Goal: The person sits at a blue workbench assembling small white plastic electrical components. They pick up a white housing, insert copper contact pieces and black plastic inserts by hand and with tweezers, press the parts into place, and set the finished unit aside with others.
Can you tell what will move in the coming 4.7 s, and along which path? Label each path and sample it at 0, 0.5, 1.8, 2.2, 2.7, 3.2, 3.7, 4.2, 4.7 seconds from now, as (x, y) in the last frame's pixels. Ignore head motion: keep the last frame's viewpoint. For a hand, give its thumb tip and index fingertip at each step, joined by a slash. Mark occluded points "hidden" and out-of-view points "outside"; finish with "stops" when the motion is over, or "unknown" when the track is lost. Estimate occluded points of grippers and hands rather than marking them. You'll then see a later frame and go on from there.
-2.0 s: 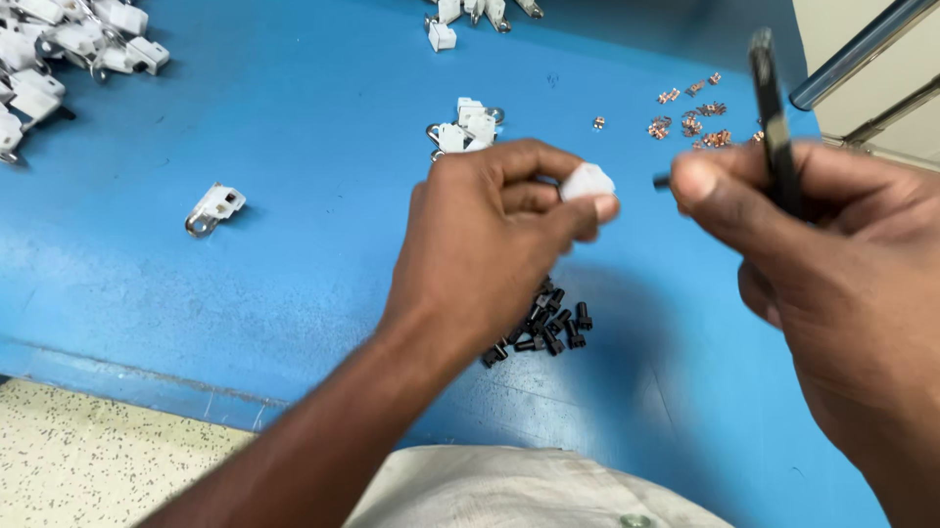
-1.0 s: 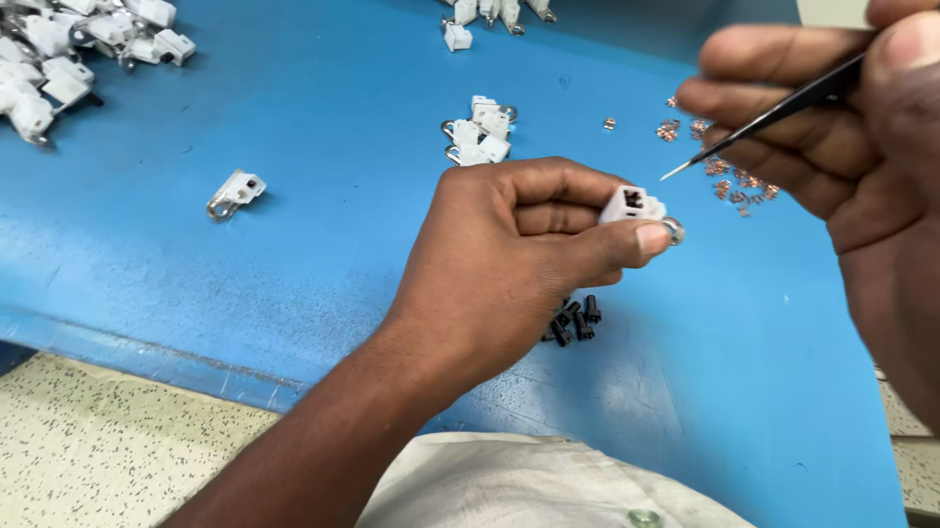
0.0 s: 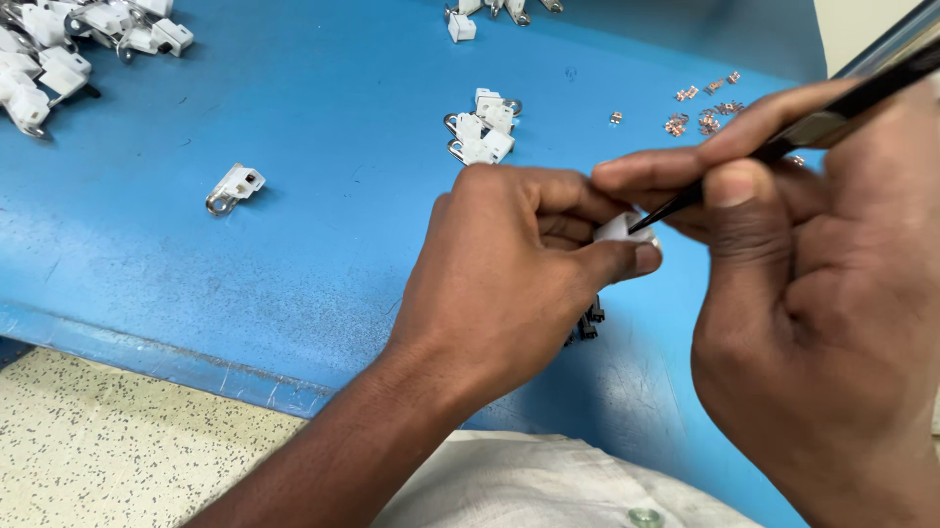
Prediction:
black tweezers: (793, 136) (645, 91) (704, 131) (747, 163) (740, 179) (718, 245) (776, 158) (729, 246) (775, 126)
white housing with metal tab: (624, 230) (372, 194) stops
white housing with metal tab: (476, 153) (476, 153) (476, 153) (476, 153) (476, 153) (474, 151) (603, 203) (571, 218) (597, 222)
black plastic insert: hidden hidden hidden (596, 183) (608, 209) (603, 209) (598, 210) (594, 210) (623, 212)
small copper contact: (615, 117) hidden hidden hidden hidden hidden hidden (597, 211) (626, 212)
left hand: (647, 258)/(622, 244) (386, 196)/(366, 197) (546, 257)/(540, 243) (571, 201)/(561, 185) (587, 218)/(570, 205) (480, 175)/(480, 142) (632, 212)/(607, 200) (598, 231)/(582, 208) (623, 245)/(610, 231)
right hand: (743, 142)/(722, 133) (622, 115)/(636, 114) (629, 169)/(641, 163) (635, 200)/(638, 185) (641, 216)/(620, 218) (661, 269)/(676, 262) (657, 178)/(667, 169) (717, 172)/(695, 201) (860, 49)/(719, 121)

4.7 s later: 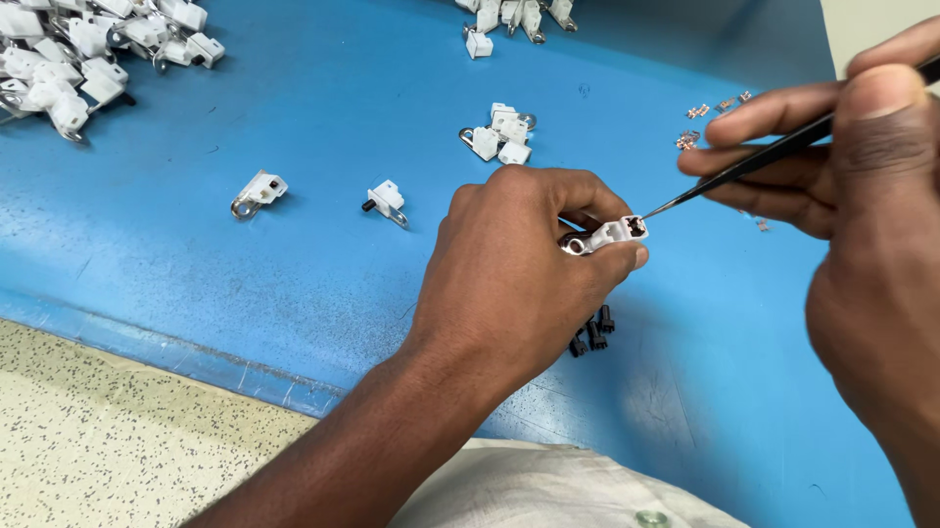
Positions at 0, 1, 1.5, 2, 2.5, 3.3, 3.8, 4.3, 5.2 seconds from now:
black tweezers: (786, 145) (673, 292) (703, 269) (734, 105) (796, 224) (749, 225) (728, 237) (728, 257) (745, 270)
white housing with metal tab: (608, 235) (420, 233) (402, 247) stops
white housing with metal tab: (513, 154) (513, 154) (513, 154) (513, 154) (513, 154) (513, 154) (513, 154) (513, 154) (582, 138)
black plastic insert: hidden hidden (626, 249) (591, 248) (567, 251) (614, 262) (619, 291) (622, 283) (686, 233)
left hand: (634, 258)/(620, 244) (445, 244)/(426, 227) (626, 280)/(611, 256) (588, 262)/(582, 260) (566, 265)/(573, 251) (595, 273)/(614, 256) (594, 289)/(610, 283) (601, 278)/(594, 251) (592, 168)/(567, 139)
right hand: (868, 73)/(731, 139) (630, 315)/(632, 292) (648, 240)/(637, 284) (725, 145)/(702, 133) (732, 245)/(725, 240) (666, 240)/(650, 238) (642, 267)/(638, 269) (650, 273)/(641, 265) (681, 275)/(693, 272)

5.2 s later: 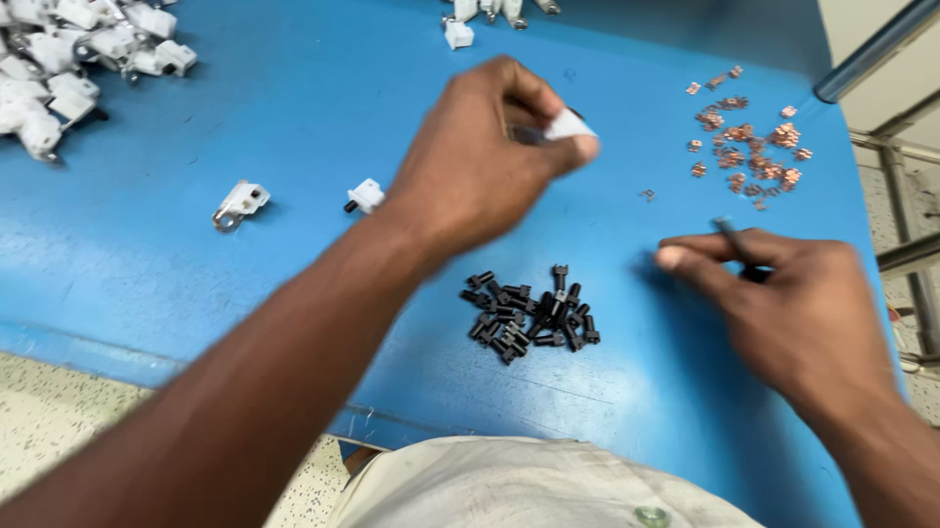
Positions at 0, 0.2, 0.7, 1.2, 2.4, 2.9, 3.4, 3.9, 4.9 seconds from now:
black tweezers: (740, 251) (849, 199) (749, 235) (749, 292) (784, 208) (688, 174) (712, 235) (712, 236) (738, 244)
white housing with metal tab: (367, 195) (367, 195) (367, 195) (367, 195) (367, 195) (367, 195) (379, 194) (318, 164) (310, 171)
white housing with metal tab: (388, 250) (388, 250) (388, 250) (388, 250) (388, 250) (388, 250) (423, 241) (337, 207) (318, 207)
white housing with metal tab: (566, 128) (599, 231) (602, 254) (599, 247) (514, 230) (338, 197) hidden hidden (273, 191)
black plastic insert: (676, 219) (691, 206) hidden hidden hidden hidden hidden hidden hidden
left hand: (578, 157)/(551, 128) (623, 225)/(604, 193) (634, 277)/(616, 227) (623, 279)/(601, 238) (531, 260)/(521, 219) (322, 224)/(355, 182) (443, 235)/(416, 211) (349, 215)/(350, 190) (499, 274)/(498, 265)
right hand: (675, 260)/(688, 256) (707, 206)/(695, 194) (641, 236)/(643, 206) (726, 225)/(704, 247) (795, 129)/(764, 123) (650, 199)/(662, 197) (670, 246)/(680, 244) (672, 239)/(684, 240) (684, 255)/(690, 268)

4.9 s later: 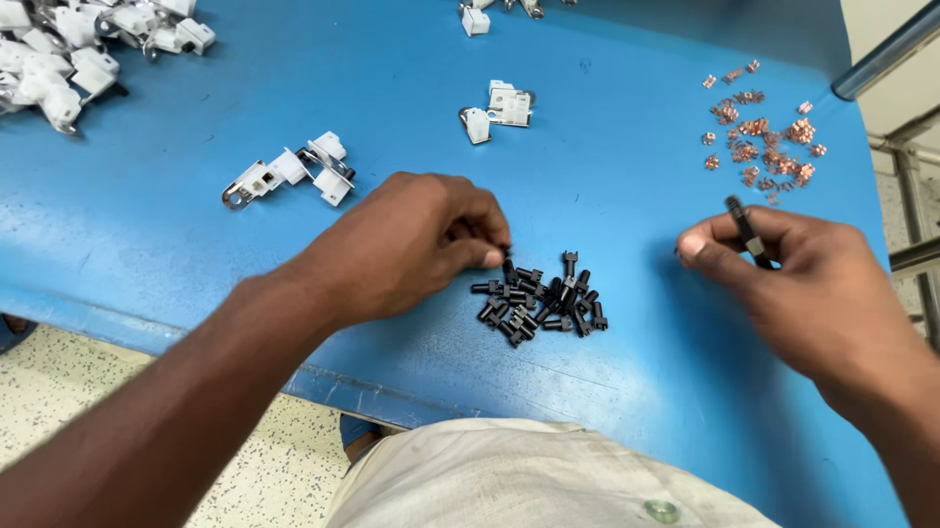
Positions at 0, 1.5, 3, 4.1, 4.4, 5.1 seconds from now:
black tweezers: (752, 239) (725, 256) (726, 192) (696, 239) (724, 215) (783, 160)
white housing with metal tab: (474, 125) (474, 125) (572, 218) (555, 242) (566, 246) (612, 235)
black plastic insert: (508, 268) (606, 266) hidden hidden hidden hidden
small copper contact: (679, 251) hidden hidden (589, 224) (605, 222) (650, 223)
left hand: (509, 260)/(508, 252) (598, 285)/(580, 274) (608, 224)/(587, 215) (597, 257)/(574, 242) (615, 253)/(599, 232) (647, 255)/(635, 243)
right hand: (696, 249)/(702, 262) (642, 269)/(633, 265) (623, 201)/(640, 201) (690, 174)/(657, 180) (777, 102)/(736, 120) (913, 107)/(795, 170)

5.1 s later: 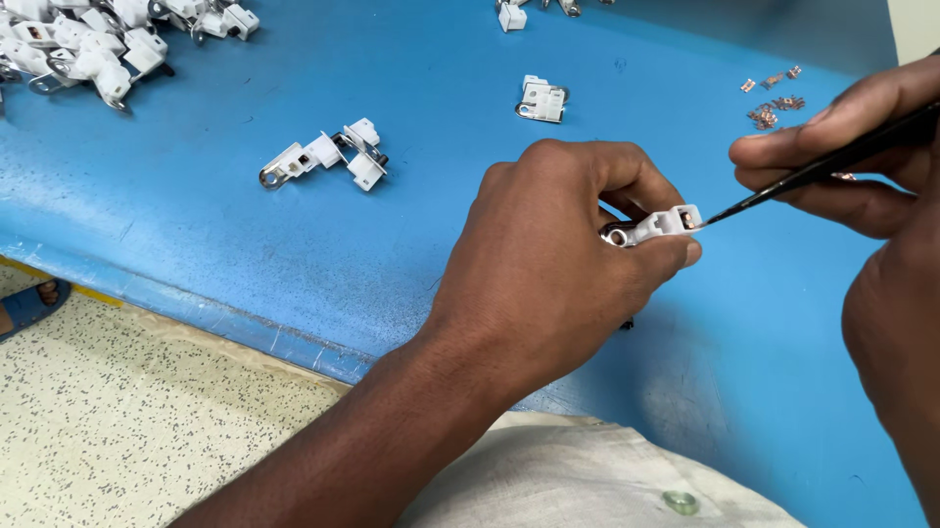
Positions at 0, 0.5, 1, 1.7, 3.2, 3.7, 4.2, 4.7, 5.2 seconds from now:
black tweezers: (830, 163) (819, 156) (828, 152) (709, 195) (800, 233) (786, 233) (797, 233) (814, 233) (774, 254)
white housing with metal tab: (655, 226) (667, 227) (461, 191) hidden (430, 187) stops
black plastic insert: hidden hidden (597, 260) (597, 260) (597, 260) (609, 253) (622, 245) (672, 191) (687, 191)
small copper contact: hidden hidden hidden hidden (716, 224) (709, 214) (699, 202) (687, 186) (699, 189)
left hand: (683, 252)/(670, 241) (685, 255)/(675, 240) (469, 218)/(477, 188) (474, 208)/(483, 177) (491, 240)/(505, 213) (602, 265)/(582, 252) (630, 261)/(611, 257) (672, 217)/(661, 156) (678, 207)/(670, 150)
right hand: outside/(841, 174) outside/(803, 170) (782, 169)/(786, 168) (661, 219)/(679, 211) (729, 249)/(734, 239) (715, 251)/(737, 241) (732, 253)/(741, 248) (735, 182)/(710, 196) (727, 177)/(710, 189)

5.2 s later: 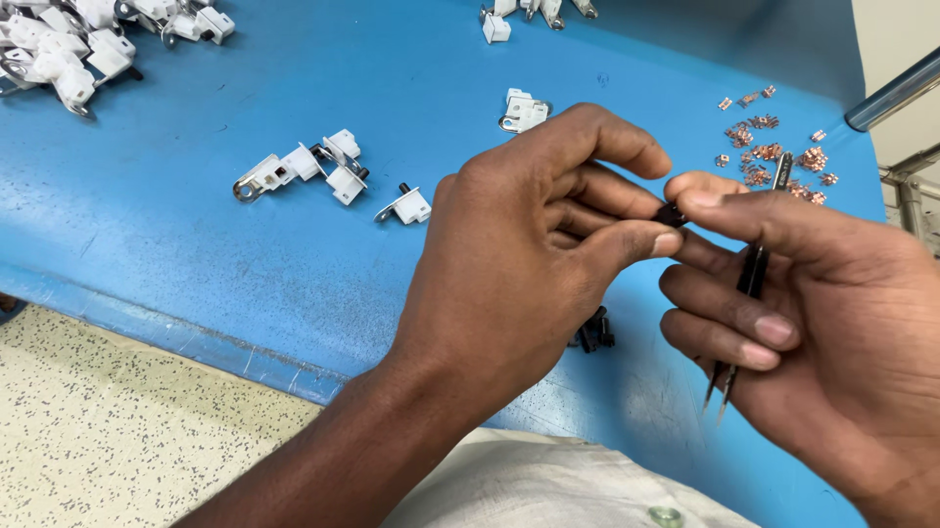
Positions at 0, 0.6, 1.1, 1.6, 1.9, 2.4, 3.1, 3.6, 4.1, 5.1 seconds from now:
black tweezers: (754, 279) (768, 253) (722, 278) (727, 254) (848, 221) (804, 210) (794, 157) (823, 194) (744, 220) (733, 283)
white housing with metal tab: (526, 116) (526, 116) (542, 115) (575, 104) (611, 207) (632, 211) (675, 235) (506, 233) (466, 231) (401, 229)
black plastic insert: (670, 216) (655, 253) (665, 232) (678, 205) (688, 185) hidden hidden hidden hidden (386, 241)
left hand: (661, 233)/(653, 175) (604, 239)/(581, 180) (551, 114)/(531, 108) (586, 122)/(568, 76) (629, 219)/(617, 202) (653, 224)/(643, 210) (695, 259)/(683, 245) (543, 256)/(516, 235) (517, 267)/(508, 233) (625, 344)/(614, 326)
right hand: (708, 202)/(691, 212) (677, 259)/(676, 254) (669, 261)/(680, 247) (674, 256)/(686, 251) (720, 177)/(706, 183) (687, 207)/(699, 193) outside/(787, 124) (791, 168)/(797, 152) (698, 245)/(718, 254) (687, 298)/(709, 306)

